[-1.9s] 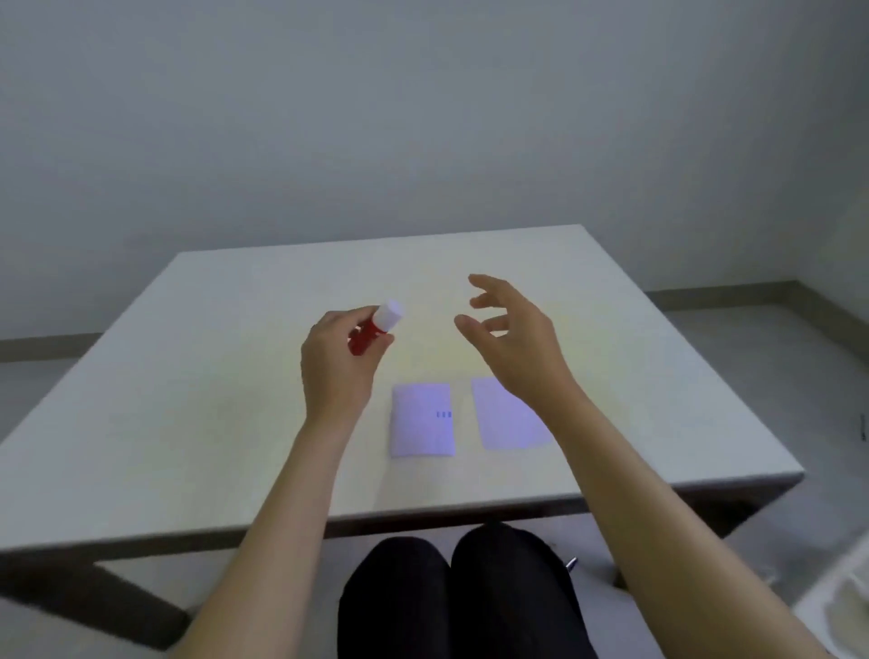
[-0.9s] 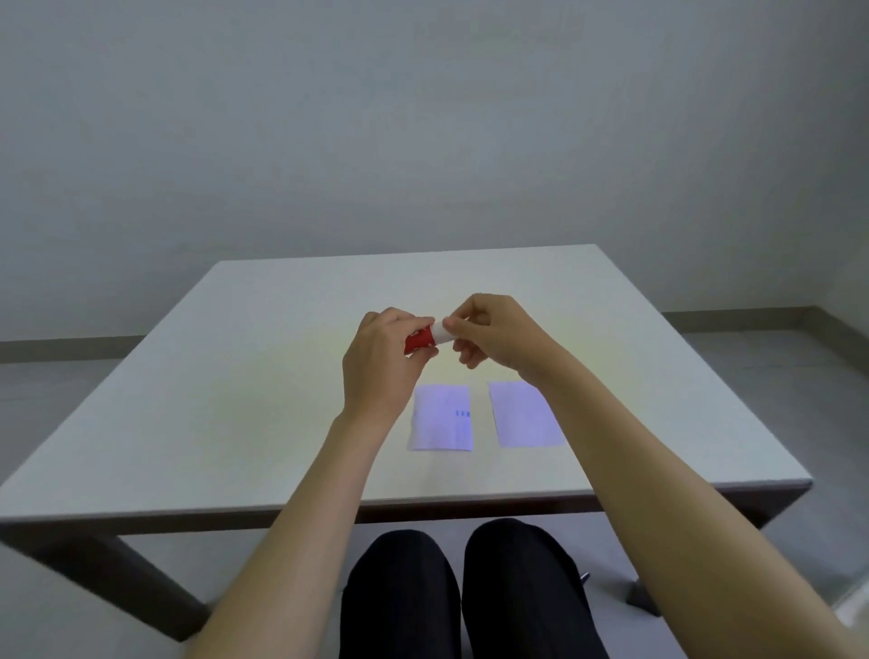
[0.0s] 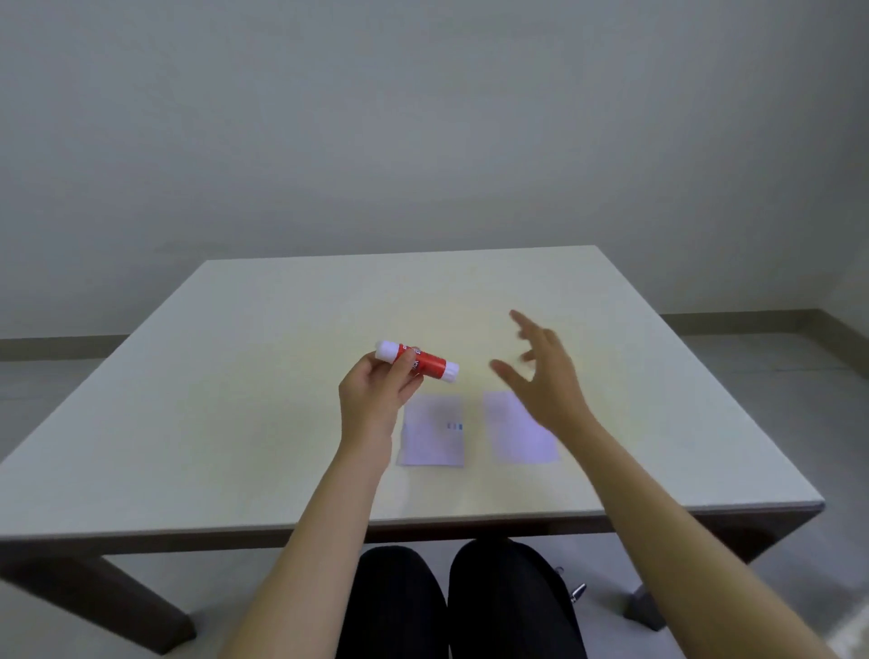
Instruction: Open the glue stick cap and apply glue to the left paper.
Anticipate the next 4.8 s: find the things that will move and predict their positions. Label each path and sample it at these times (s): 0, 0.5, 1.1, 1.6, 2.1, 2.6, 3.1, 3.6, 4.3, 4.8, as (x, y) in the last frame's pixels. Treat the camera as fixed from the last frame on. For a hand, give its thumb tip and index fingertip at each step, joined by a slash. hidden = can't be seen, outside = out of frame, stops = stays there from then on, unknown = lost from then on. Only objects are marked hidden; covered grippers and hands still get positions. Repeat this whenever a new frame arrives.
red and white glue stick: (420, 361) (448, 370) (446, 368) (456, 379) (502, 373) (432, 402) (440, 405) (447, 420) (484, 421) (486, 426)
small white glue cap: (511, 354) (543, 359) stops
left hand: (410, 353)/(410, 354) (442, 363)/(437, 350) (443, 359)/(442, 352) (450, 371)/(451, 360) (410, 439)/(404, 381) (422, 447)/(419, 390) stops
right hand: (497, 365)/(512, 314) (479, 361)/(462, 407) (481, 366)/(468, 403) (501, 357)/(486, 421) (514, 354)/(514, 368) (422, 405)/(422, 401) (432, 409)/(435, 404) (441, 424)/(443, 418) (485, 420)/(479, 419) (486, 422)/(483, 424)

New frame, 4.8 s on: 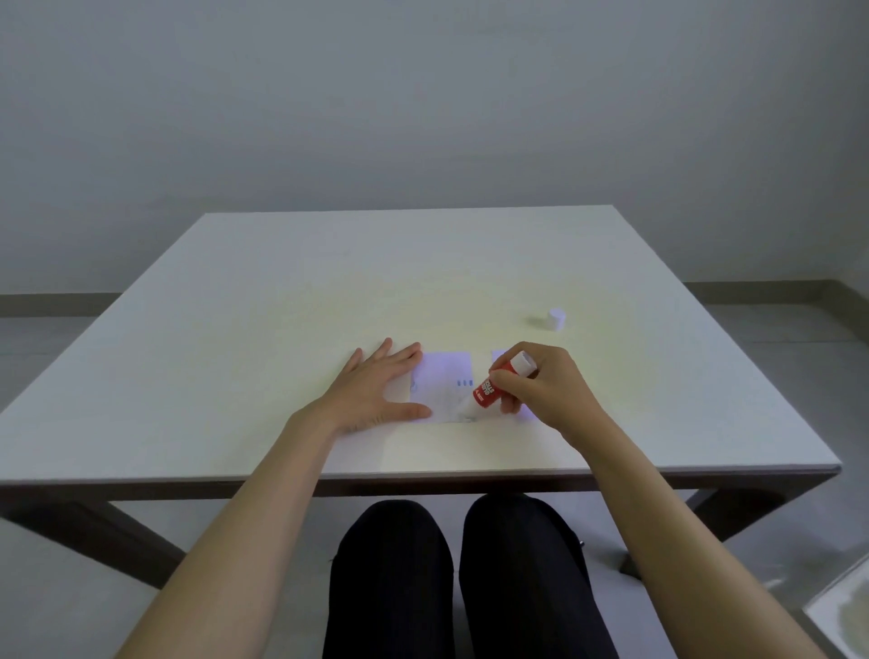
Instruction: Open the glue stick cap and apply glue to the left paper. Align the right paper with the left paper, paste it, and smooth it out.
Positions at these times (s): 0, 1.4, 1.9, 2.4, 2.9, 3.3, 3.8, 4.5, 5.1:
red and white glue stick: (497, 383) (469, 358) (390, 299) (378, 313) stops
white paper slip with printed text: (443, 386) (443, 386) (443, 386) (441, 396) (479, 370) (534, 320) (530, 369) (535, 381) (488, 382)
left hand: (431, 409)/(421, 346) (456, 360)/(457, 348) (394, 287)/(388, 301) (375, 297)/(378, 323) (377, 299)/(352, 291) (499, 351)/(497, 351) (508, 382)/(482, 371) (510, 392)/(488, 375) (463, 400)/(465, 354)
right hand: (497, 379)/(494, 381) (482, 363)/(477, 354) (446, 407)/(451, 363) (407, 486)/(434, 439) (500, 365)/(493, 371) (558, 347)/(561, 347) (560, 380)/(564, 391) (574, 397)/(571, 394) (496, 399)/(498, 363)

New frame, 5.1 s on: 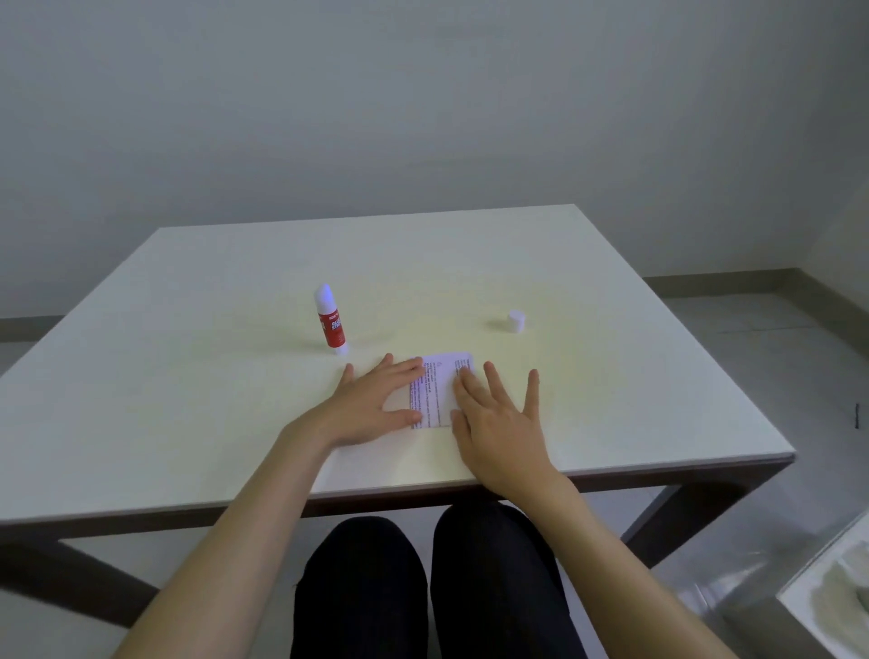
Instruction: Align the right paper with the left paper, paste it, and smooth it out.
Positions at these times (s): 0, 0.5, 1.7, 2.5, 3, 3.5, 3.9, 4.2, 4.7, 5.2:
white paper slip with printed text: (443, 390) (416, 402) stops
left hand: (422, 409)/(424, 362) (433, 417)/(424, 356) (433, 421)/(416, 353) (434, 421)/(417, 353) (436, 423)/(419, 354) (434, 421)/(417, 353) (433, 421)/(416, 353) (433, 413)/(416, 354) (416, 387)/(406, 352) (325, 341)/(302, 322)
right hand: (455, 406)/(457, 369) (424, 380)/(445, 338) (417, 461)/(424, 388) (438, 397)/(452, 348) (404, 427)/(412, 363) (429, 439)/(432, 375) (448, 446)/(445, 386) (410, 471)/(428, 389) (401, 491)/(423, 412) (398, 450)/(413, 390)

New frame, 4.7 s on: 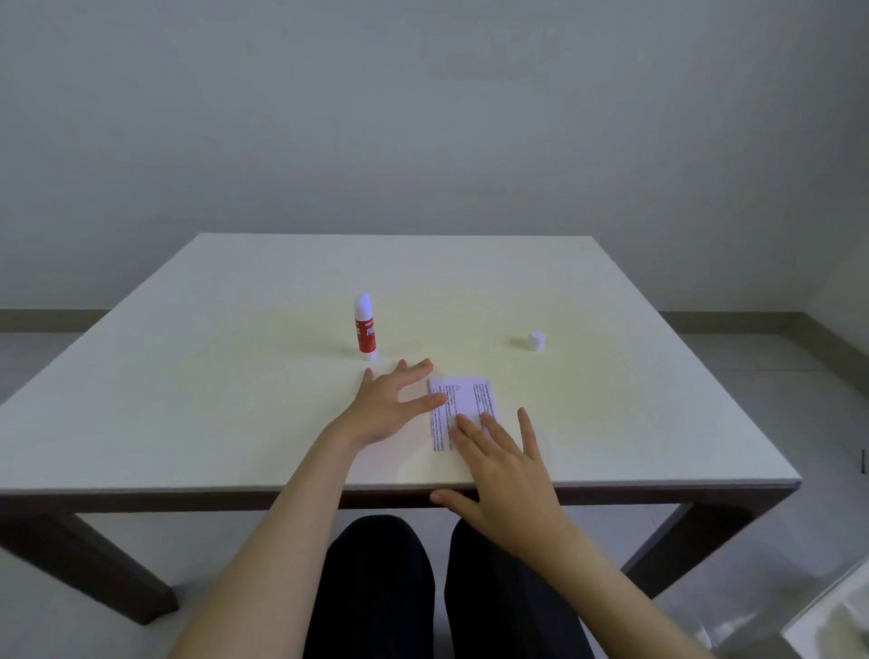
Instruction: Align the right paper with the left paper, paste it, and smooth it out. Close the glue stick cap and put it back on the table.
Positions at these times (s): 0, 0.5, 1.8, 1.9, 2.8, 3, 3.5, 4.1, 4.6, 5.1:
red and white glue stick: (365, 330) (365, 330) (448, 318) (449, 321) (453, 330) (451, 339) (410, 342) (425, 351) (435, 362) (391, 316)
small white glue cap: (536, 340) (536, 340) (536, 340) (536, 340) (536, 340) (536, 340) (504, 340) (457, 340) (457, 357) (393, 291)
left hand: (443, 394)/(433, 361) (360, 346)/(340, 327) (444, 305)/(454, 302) (444, 307)/(454, 304) (450, 316)/(456, 314) (456, 322)/(446, 327) (430, 351)/(424, 332) (447, 355)/(435, 339) (453, 369)/(437, 353) (411, 317)/(381, 315)
right hand: (427, 489)/(449, 417) (429, 448)/(442, 396) (451, 342)/(477, 337) (485, 323)/(442, 372) (465, 356)/(478, 363) (454, 367)/(475, 370) (525, 346)/(514, 329) (464, 347)/(456, 326) (454, 336)/(471, 366) (479, 362)/(469, 408)

